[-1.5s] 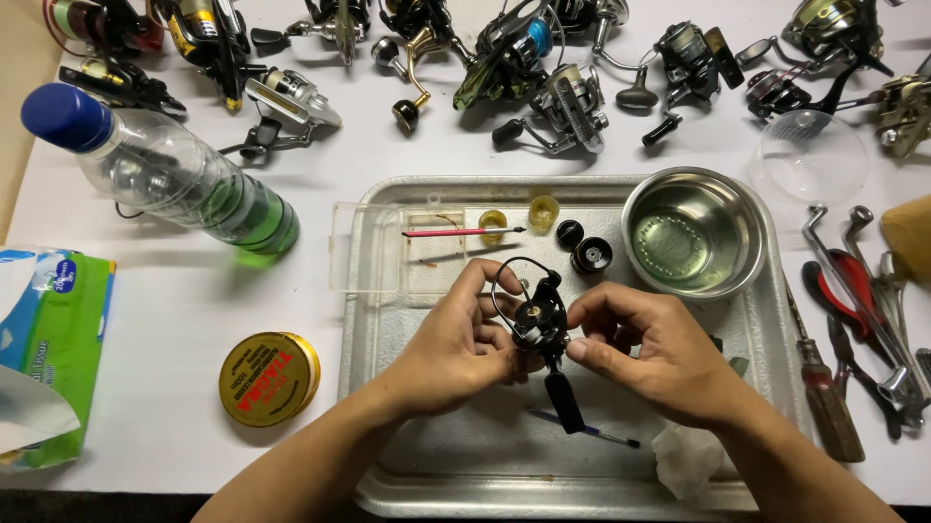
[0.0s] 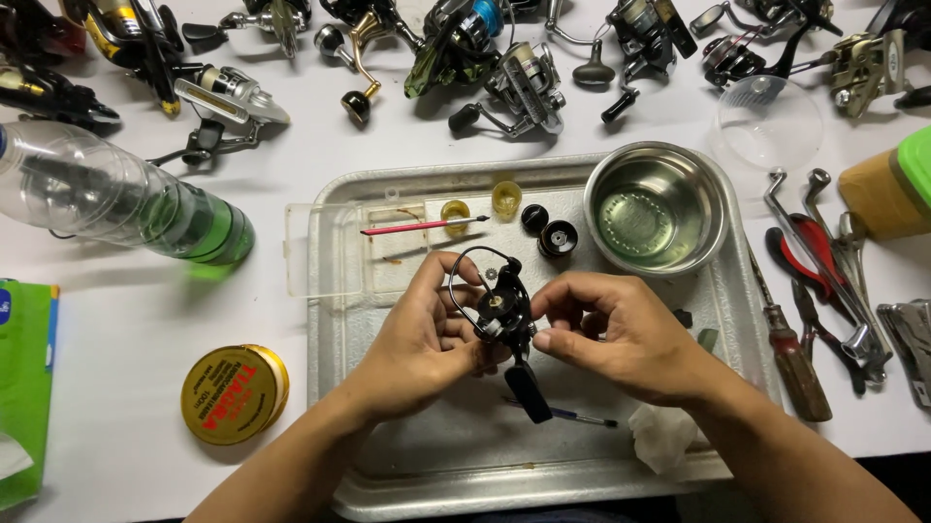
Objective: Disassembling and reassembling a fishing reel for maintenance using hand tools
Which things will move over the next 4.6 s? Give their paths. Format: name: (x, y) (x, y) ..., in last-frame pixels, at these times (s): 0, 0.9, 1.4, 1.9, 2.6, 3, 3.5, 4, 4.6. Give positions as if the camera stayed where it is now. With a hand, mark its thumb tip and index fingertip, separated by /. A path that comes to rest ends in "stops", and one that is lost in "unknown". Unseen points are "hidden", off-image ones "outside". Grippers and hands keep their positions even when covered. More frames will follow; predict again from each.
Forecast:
left hand: (502, 348)/(481, 281) (494, 350)/(481, 281) (496, 350)/(483, 280) (490, 347)/(480, 278) (490, 350)/(475, 271) (496, 345)/(478, 245) (491, 345)/(467, 304) stops
right hand: (535, 335)/(533, 323) (530, 321)/(530, 329) stops

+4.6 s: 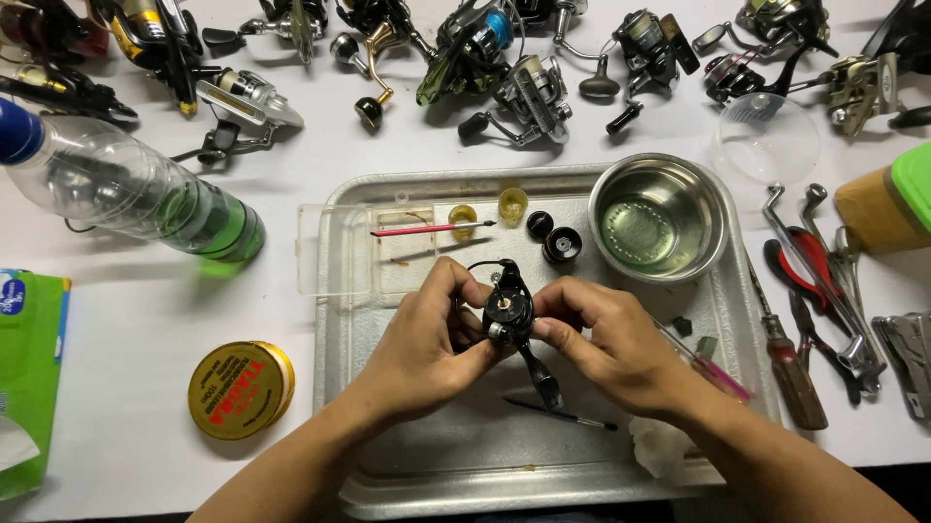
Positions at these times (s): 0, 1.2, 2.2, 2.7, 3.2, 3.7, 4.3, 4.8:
black spinning reel: (509, 312) (507, 307) (598, 344) (626, 322) (607, 351) (594, 350) (629, 347) (658, 326)
left hand: (498, 345)/(474, 307) (488, 342)/(473, 305) (528, 387)/(506, 389) (568, 414)/(554, 378) (593, 402)/(564, 380) (593, 377)/(550, 374) (538, 312)/(512, 313) (597, 432)/(554, 426)
right hand: (535, 319)/(528, 318) (535, 306)/(528, 313) (694, 385)/(669, 433) (744, 393)/(695, 425) (663, 427)/(640, 465) (637, 390)/(624, 436) (715, 393)/(688, 439) (799, 366)/(753, 418)

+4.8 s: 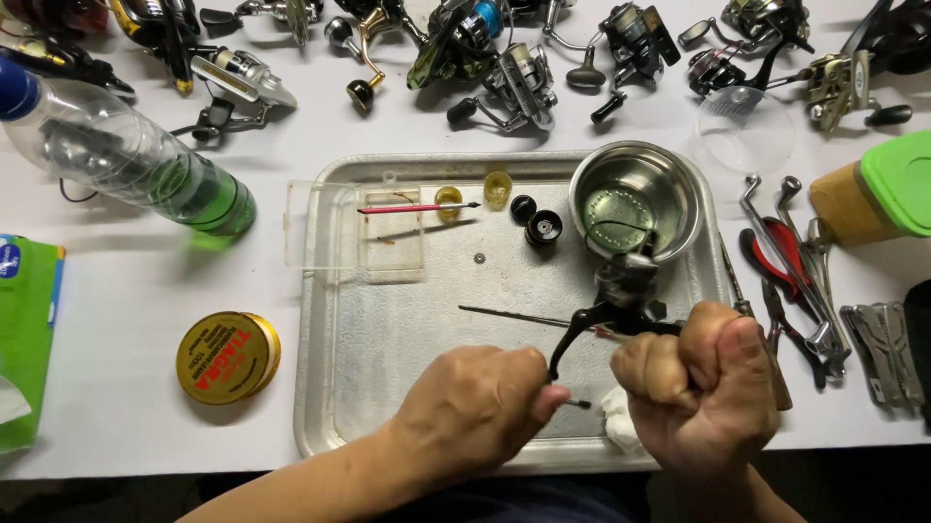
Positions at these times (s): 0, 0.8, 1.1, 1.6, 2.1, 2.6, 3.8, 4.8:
black spinning reel: (623, 295) (562, 317) (581, 322) (551, 337) (475, 301) (505, 316) (531, 333) (532, 337)
silver offset ring wrench: (788, 269) (788, 269) (788, 269) (788, 269) (788, 269) (775, 254) (661, 360) (650, 352)
left hand: (564, 396)/(526, 393) (552, 325)/(524, 321) (498, 291)/(477, 307) (520, 344)/(552, 304) (476, 319)/(479, 277) (508, 340)/(511, 298) (529, 354)/(550, 310) (517, 356)/(558, 315)
right hand: (744, 326)/(706, 379) (626, 365)/(611, 408) (629, 368)/(622, 414) (652, 370)/(635, 420) (799, 281)/(775, 261) (782, 251)/(787, 243) (666, 361)/(649, 355) (645, 356)/(628, 350)

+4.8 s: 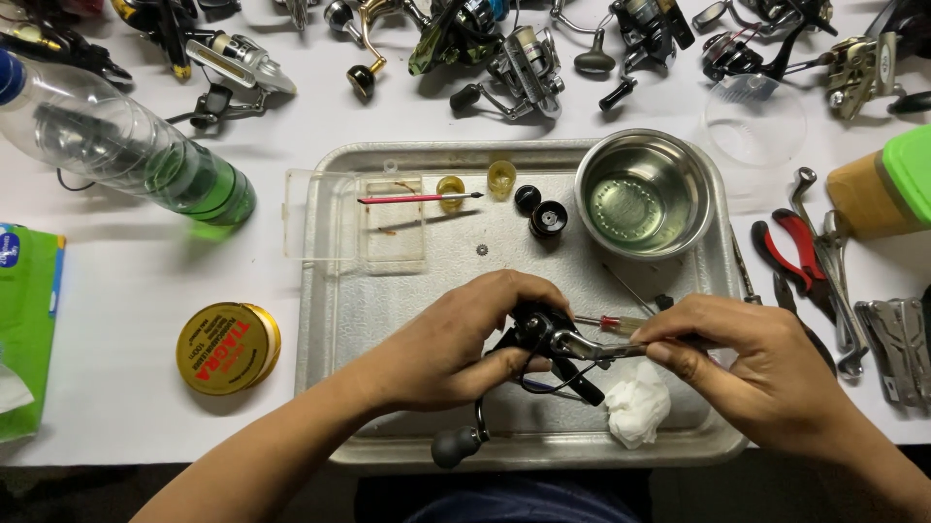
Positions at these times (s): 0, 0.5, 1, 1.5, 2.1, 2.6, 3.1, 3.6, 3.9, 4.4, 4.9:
black spinning reel: (535, 331) (537, 341) (533, 326) (538, 354) (532, 363) (529, 347) (530, 362) (536, 366) (533, 349) (504, 294) (441, 287)
silver offset ring wrench: (658, 347) (658, 350) (654, 349) (686, 330) (665, 312) (663, 318) (658, 321) (662, 315) (663, 300) (712, 299) (779, 288)
left hand: (519, 351)/(562, 309) (540, 363)/(566, 326) (536, 345)/(559, 306) (538, 382)/(572, 347) (536, 395)/(568, 360) (532, 377)/(564, 338) (535, 392)/(566, 354) (540, 393)/(567, 356) (538, 371)/(571, 334) (511, 317)/(527, 281) (435, 269)/(442, 261)
right hand: (652, 351)/(635, 345) (647, 359)/(631, 347) (647, 356)/(633, 350) (662, 353)/(646, 337) (642, 341)/(627, 328) (638, 339)/(622, 321) (632, 351)/(631, 335) (624, 340)/(628, 328) (635, 331)/(629, 313) (721, 302)/(700, 295) (775, 278)/(777, 270)

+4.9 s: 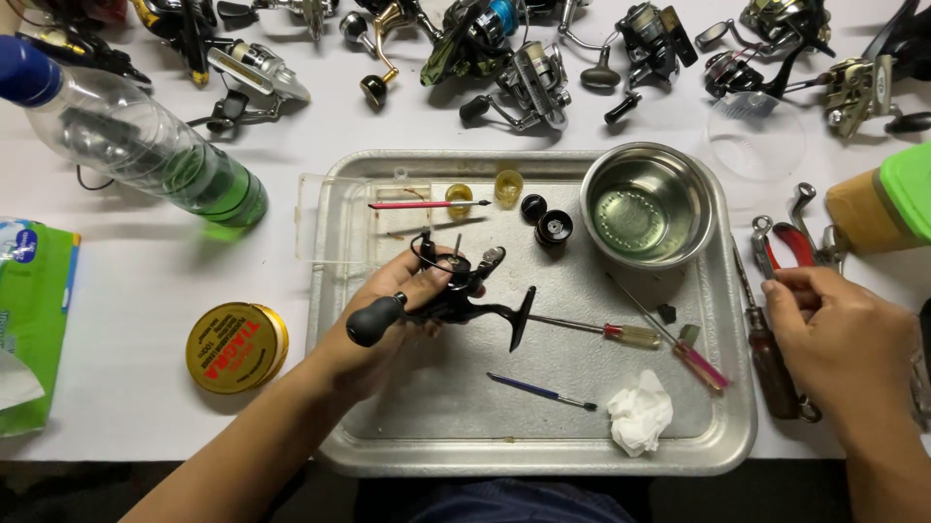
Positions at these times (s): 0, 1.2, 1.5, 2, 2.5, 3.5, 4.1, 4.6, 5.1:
black spinning reel: (452, 288) (542, 310) (533, 316) (577, 287) (560, 311) (512, 356) (482, 331) (446, 308) (472, 334)
left hand: (447, 270)/(453, 263) (450, 306)/(467, 265) (463, 331)/(467, 320) (503, 383)/(482, 367) (464, 353)/(441, 346) (448, 357)/(449, 383) (467, 355)/(483, 312) (466, 339)/(455, 294) (479, 370)/(489, 320)
right hand: (776, 288)/(778, 280) (610, 370)/(588, 373) (591, 379)/(575, 384) (637, 365)/(617, 360) (616, 372)/(598, 369) (579, 419)/(564, 424) (561, 385)/(546, 391) (537, 263)/(532, 258) (488, 241)/(503, 247)

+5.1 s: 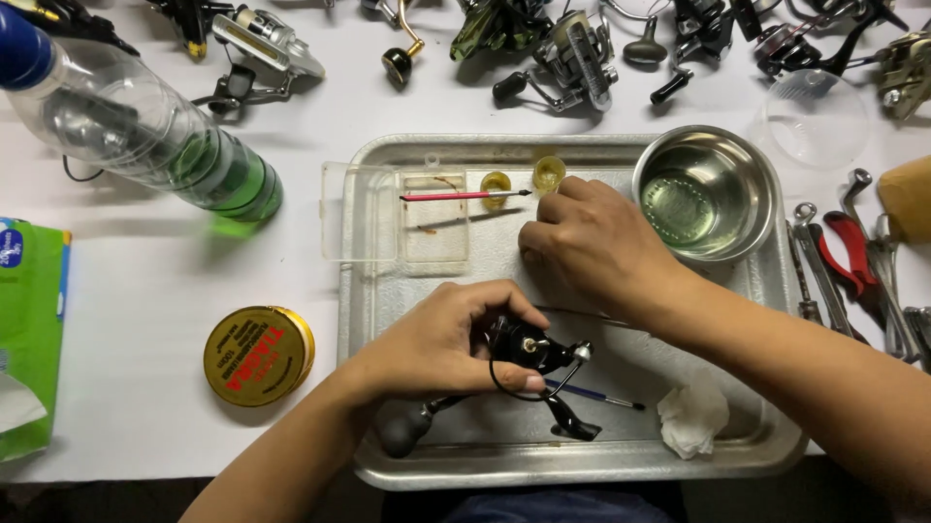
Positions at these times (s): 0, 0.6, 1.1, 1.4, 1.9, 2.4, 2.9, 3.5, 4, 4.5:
black spinning reel: (524, 346) (521, 332) (526, 337) (523, 339) (518, 335) (517, 333) (514, 331) (510, 333) (505, 313) (502, 307)
small toothed metal washer: hidden hidden (567, 339) (559, 346) (547, 349) (545, 346) (536, 339) (529, 343) hidden hidden
left hand: (536, 386)/(539, 329) (544, 366)/(540, 320) (549, 371)/(541, 317) (552, 371)/(541, 319) (547, 369)/(535, 315) (547, 367)/(534, 314) (541, 360)/(532, 311) (535, 362)/(532, 315) (539, 341)/(516, 303) (533, 330)/(504, 306)
right hand: (530, 239)/(544, 244) (592, 274)/(600, 267) (558, 357)/(580, 327) (549, 358)/(568, 334) (539, 364)/(559, 342) (537, 358)/(555, 341) (538, 341)/(546, 329) (530, 344)/(540, 333) (599, 296)/(598, 274) (627, 275)/(622, 262)

